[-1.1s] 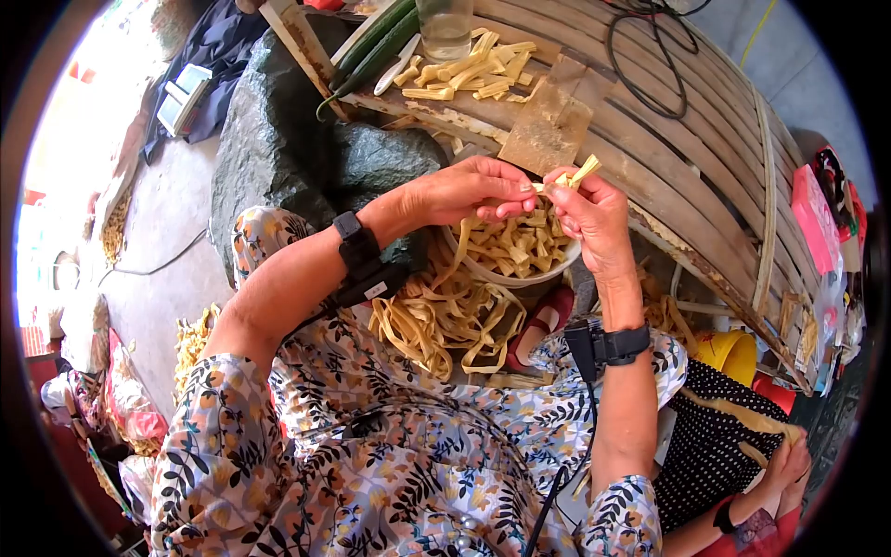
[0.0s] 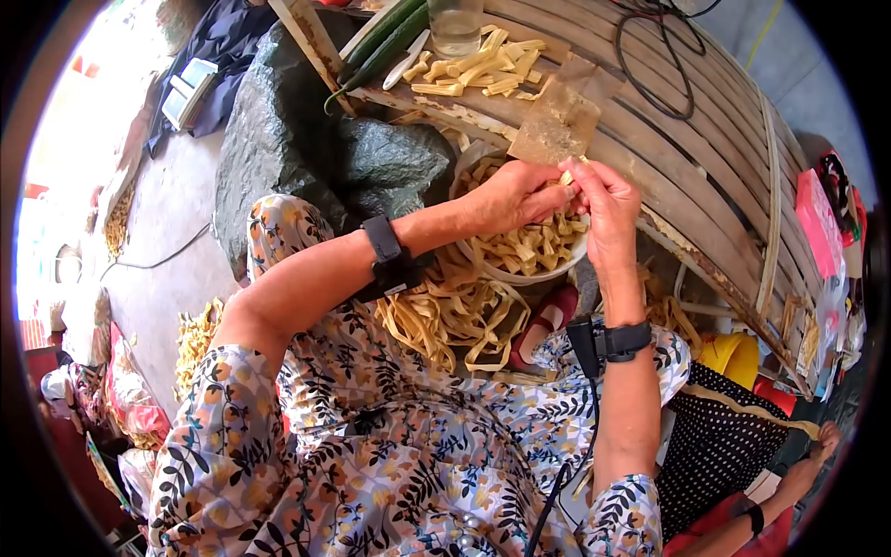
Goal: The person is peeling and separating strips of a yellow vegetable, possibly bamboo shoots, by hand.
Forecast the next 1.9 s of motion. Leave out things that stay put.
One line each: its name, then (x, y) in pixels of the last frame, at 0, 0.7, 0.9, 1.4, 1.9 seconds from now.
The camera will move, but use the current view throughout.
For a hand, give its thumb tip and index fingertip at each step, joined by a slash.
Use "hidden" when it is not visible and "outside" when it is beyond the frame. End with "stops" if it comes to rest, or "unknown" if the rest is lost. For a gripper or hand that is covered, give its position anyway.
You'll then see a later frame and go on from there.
long yellow strip with knotted end: (567, 178) (561, 181) (571, 148) (596, 96) (597, 118)
left hand: (570, 195)/(560, 204) (534, 182)/(538, 194) (539, 153)/(536, 166) (564, 92)/(561, 102) (543, 89)/(540, 92)
right hand: (576, 163)/(566, 165) (567, 176)/(564, 172) (596, 137)/(588, 135) (623, 98)/(618, 100) (615, 116)/(611, 117)

